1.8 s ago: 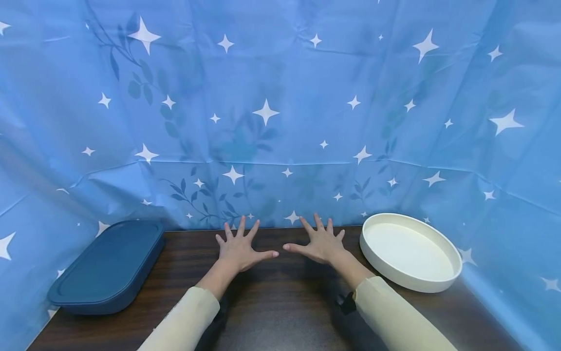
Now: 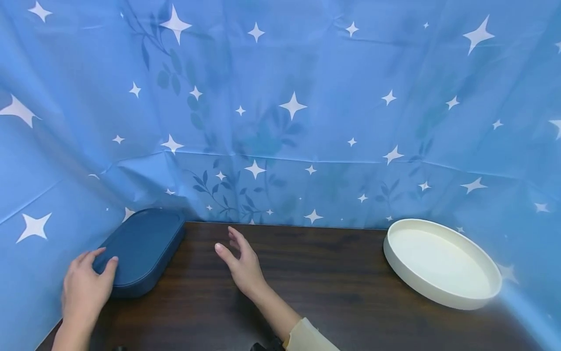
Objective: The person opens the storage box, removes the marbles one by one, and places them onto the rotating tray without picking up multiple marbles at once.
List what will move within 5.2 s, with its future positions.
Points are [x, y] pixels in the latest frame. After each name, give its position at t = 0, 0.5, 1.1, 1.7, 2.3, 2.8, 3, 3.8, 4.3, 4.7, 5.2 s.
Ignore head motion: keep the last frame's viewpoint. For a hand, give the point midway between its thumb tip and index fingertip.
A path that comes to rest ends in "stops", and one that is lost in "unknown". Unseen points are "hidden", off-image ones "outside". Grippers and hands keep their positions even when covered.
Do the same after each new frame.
dark blue storage box: [142, 257] [142, 255] [154, 251] [159, 252] [170, 252] [183, 252] [188, 252] [196, 253] [200, 254] [205, 254] [216, 255]
dark blue box lid: [140, 247] [140, 245] [154, 241] [158, 241] [170, 242] [182, 241] [187, 241] [196, 243] [199, 244] [205, 245] [216, 245]
left hand: [110, 254] [106, 259] [122, 258] [132, 255] [148, 252] [159, 251] [163, 251] [171, 251] [173, 251] [180, 252] [192, 253]
right hand: [227, 236] [218, 243] [215, 252] [213, 253] [217, 251] [221, 249] [220, 250] [221, 252] [227, 252] [234, 252] [246, 253]

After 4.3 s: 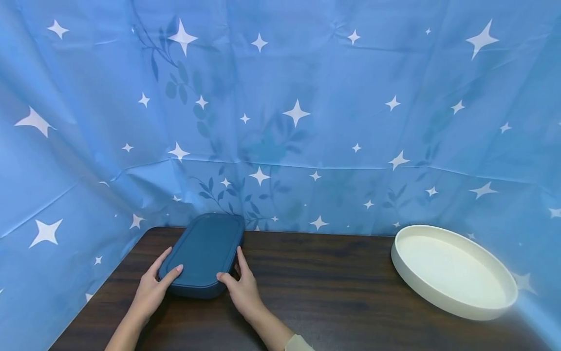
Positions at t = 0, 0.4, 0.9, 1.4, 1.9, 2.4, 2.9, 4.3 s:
dark blue storage box: [203, 259] [209, 260] [220, 260] [229, 260] [238, 260] [251, 259] [266, 258] [299, 258]
dark blue box lid: [203, 250] [209, 250] [220, 250] [229, 251] [238, 250] [251, 249] [266, 248] [300, 249]
left hand: [179, 256] [185, 258] [197, 259] [207, 259] [218, 259] [232, 258] [247, 258] [282, 259]
right hand: [231, 258] [238, 258] [250, 258] [261, 258] [270, 257] [283, 257] [298, 258] [335, 259]

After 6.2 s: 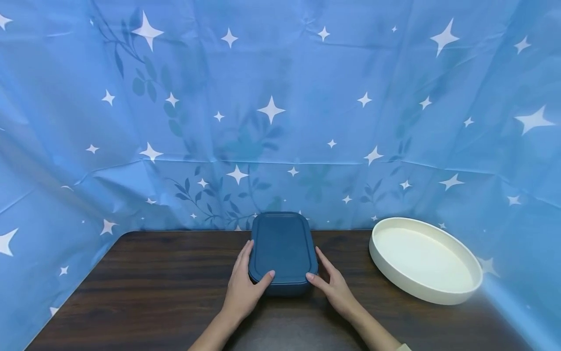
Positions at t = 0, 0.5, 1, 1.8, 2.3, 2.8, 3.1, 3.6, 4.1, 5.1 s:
dark blue box lid: [283, 247] [284, 247] [284, 246] [284, 247] [284, 247] [284, 247] [284, 246] [284, 247] [284, 245] [272, 232]
left hand: [269, 256] [286, 271] [285, 271] [285, 271] [285, 271] [287, 271] [287, 271] [287, 270] [287, 269] [271, 255]

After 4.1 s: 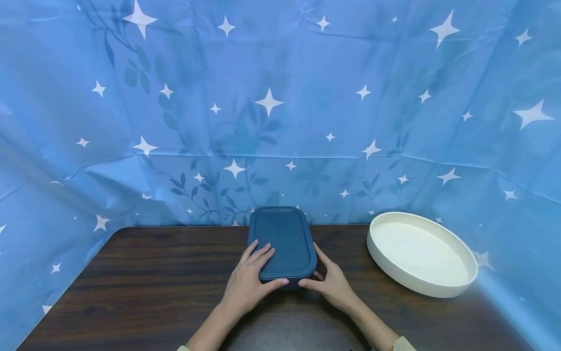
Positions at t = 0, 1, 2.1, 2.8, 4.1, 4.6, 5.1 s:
dark blue box lid: [282, 241] [271, 228] [238, 230] [229, 238] [218, 245] [217, 246] [219, 252]
left hand: [285, 265] [269, 251] [234, 253] [222, 255] [195, 253] [195, 261] [197, 269]

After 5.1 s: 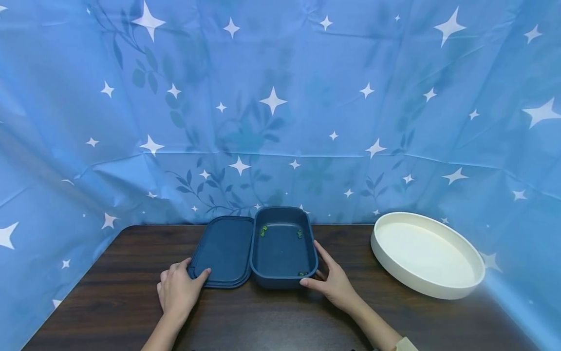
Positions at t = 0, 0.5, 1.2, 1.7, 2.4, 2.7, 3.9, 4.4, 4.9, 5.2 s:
round white rotating tray: [428, 254] [428, 254] [428, 254] [428, 254] [428, 254] [428, 254] hidden hidden [396, 253] [394, 253]
left hand: [201, 267] [206, 261] [257, 245] stops
right hand: [312, 259] [312, 259] [313, 260] [316, 255] [383, 228] [442, 230] unknown

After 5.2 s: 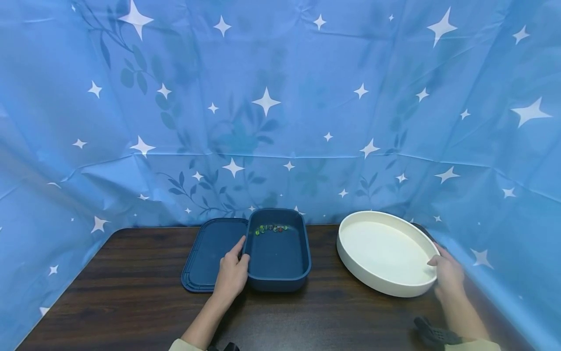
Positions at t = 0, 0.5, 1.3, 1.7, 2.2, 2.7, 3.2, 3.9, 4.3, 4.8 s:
left hand: [248, 245] [247, 244] [250, 245] [251, 245] [249, 239] [271, 224] [292, 228] [301, 237] [300, 240] [299, 242]

